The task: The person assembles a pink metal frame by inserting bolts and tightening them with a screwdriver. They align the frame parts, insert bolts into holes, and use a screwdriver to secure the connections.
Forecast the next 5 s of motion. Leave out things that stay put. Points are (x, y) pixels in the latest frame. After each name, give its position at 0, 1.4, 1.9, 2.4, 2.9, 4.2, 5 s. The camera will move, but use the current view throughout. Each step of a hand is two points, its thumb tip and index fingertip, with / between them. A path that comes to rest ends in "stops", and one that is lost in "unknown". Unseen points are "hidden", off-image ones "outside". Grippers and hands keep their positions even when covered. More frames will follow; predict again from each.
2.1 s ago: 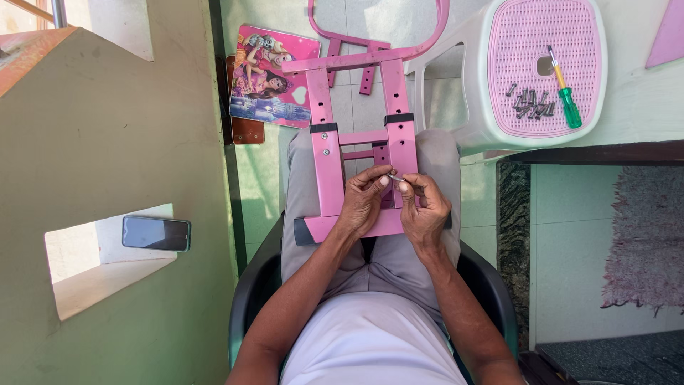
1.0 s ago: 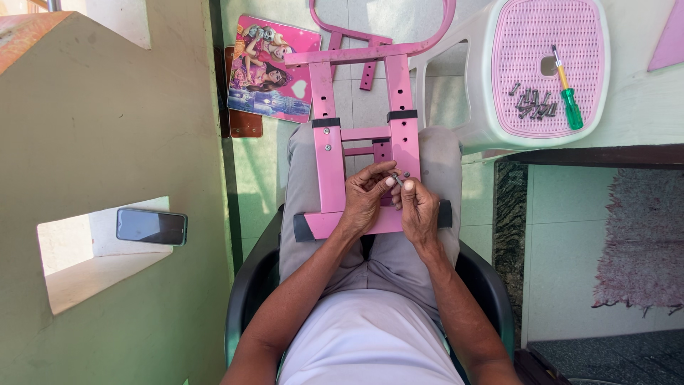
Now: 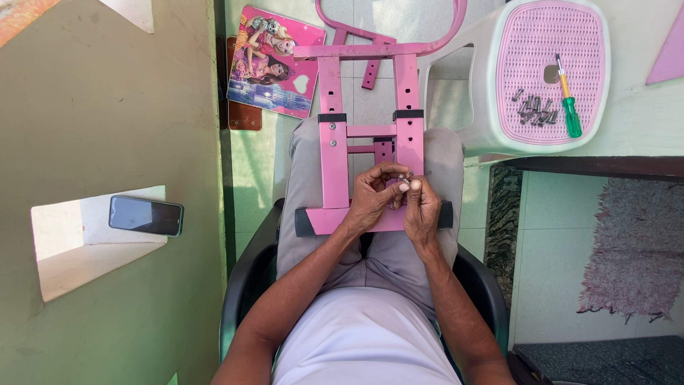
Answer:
pink metal frame with black end caps: (371, 132) (371, 132) (371, 132) (371, 132) (371, 132) (385, 144) (387, 142)
green-handled screwdriver: (568, 99) (568, 99) (568, 99) (568, 99) (590, 96) (440, 173) (370, 162)
left hand: (405, 184)/(407, 169) (397, 174)/(405, 159) (399, 177)/(408, 165) (402, 182)/(412, 171) (360, 172)/(361, 164) (337, 134)/(348, 137) (344, 147)/(362, 151)
right hand: (414, 181)/(398, 188) (474, 144)/(465, 147) (534, 94)/(543, 91) (579, 123)/(599, 110) (590, 131)/(597, 124) (453, 203)/(452, 199) (404, 158)/(421, 144)

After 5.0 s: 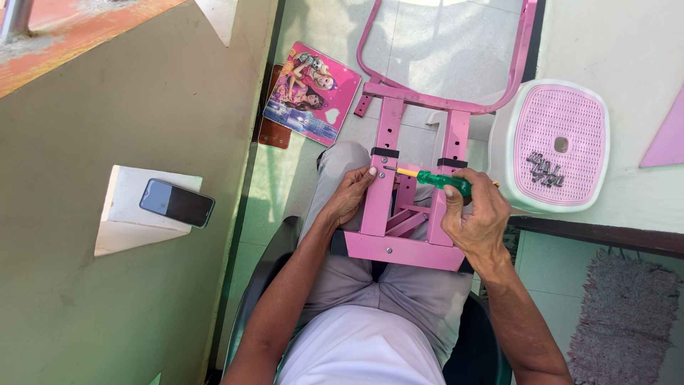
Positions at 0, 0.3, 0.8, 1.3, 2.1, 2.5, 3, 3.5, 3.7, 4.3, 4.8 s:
green-handled screwdriver: (425, 178) (411, 177) (411, 176) (404, 167) (398, 169) (395, 171) (409, 169) (400, 172) (399, 173) (402, 185) (405, 176)
right hand: (443, 184)/(457, 175) (424, 184)/(439, 175) (424, 180)/(437, 170) (394, 172)/(422, 168) (423, 155)/(409, 183) (397, 172)/(401, 165) (396, 173)/(411, 160) (395, 181)/(396, 162) (387, 181)/(395, 161) (386, 197)/(387, 177) (386, 192)/(394, 164)

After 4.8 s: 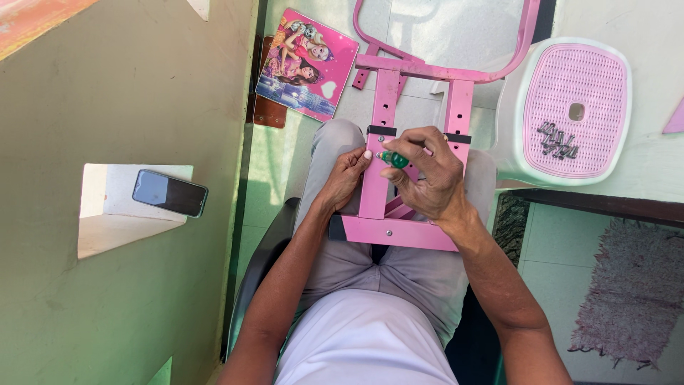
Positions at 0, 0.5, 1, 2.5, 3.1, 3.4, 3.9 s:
right hand: (377, 177)/(386, 145) (375, 177)/(374, 151) (393, 164)/(394, 130) (394, 162)/(392, 145) (393, 161)/(393, 146) (397, 158)/(391, 148) (392, 160)/(395, 152)

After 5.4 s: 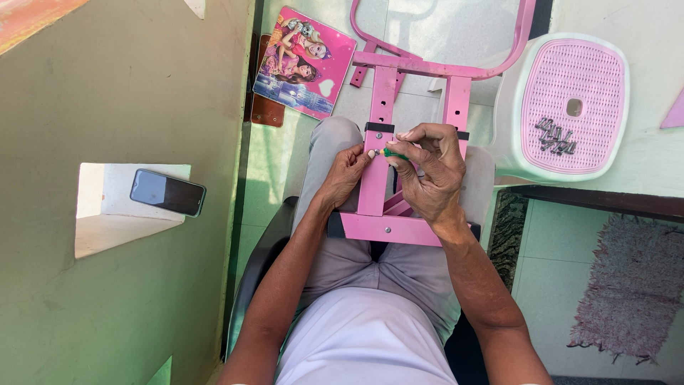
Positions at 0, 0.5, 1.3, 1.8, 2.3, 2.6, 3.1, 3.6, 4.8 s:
right hand: (385, 161)/(389, 146) (384, 165)/(394, 140) (394, 151)/(392, 136) (392, 148)/(392, 137) (393, 147)/(399, 135) (395, 146)/(395, 135) (396, 143)/(400, 135) (388, 143)/(398, 136) (394, 148)/(403, 140)

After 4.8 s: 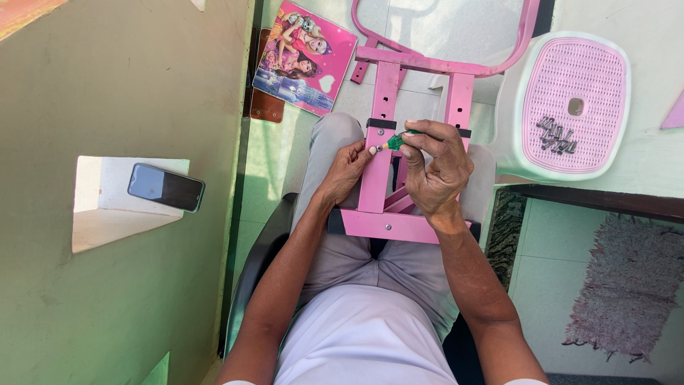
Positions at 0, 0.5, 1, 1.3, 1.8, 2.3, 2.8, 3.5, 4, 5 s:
green-handled screwdriver: (397, 140) (404, 142) (400, 141) (396, 136) (401, 133) (410, 139) (412, 129) (407, 140) (407, 146) (403, 147)
right hand: (398, 146)/(408, 138) (401, 147)/(414, 137) (395, 148)/(402, 134) (397, 134)/(400, 126) (400, 138)/(394, 123) (400, 142)/(395, 129) (417, 142)/(396, 131) (415, 145)/(396, 118) (414, 141)/(428, 140) (407, 144)/(428, 139)

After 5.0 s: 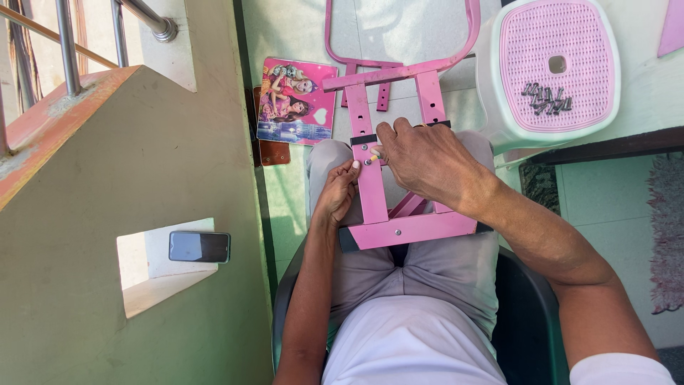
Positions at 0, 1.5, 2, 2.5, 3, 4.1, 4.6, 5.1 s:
green-handled screwdriver: (376, 155) (358, 170) (361, 162) (364, 155) (367, 148) (369, 151) (368, 159) hidden
right hand: (379, 152)/(396, 142) (364, 170)/(379, 154) (384, 156)/(388, 154) (384, 161)/(377, 140) (382, 140)/(379, 130) (384, 152)/(383, 135) (377, 158)/(374, 139) (387, 156)/(385, 142)

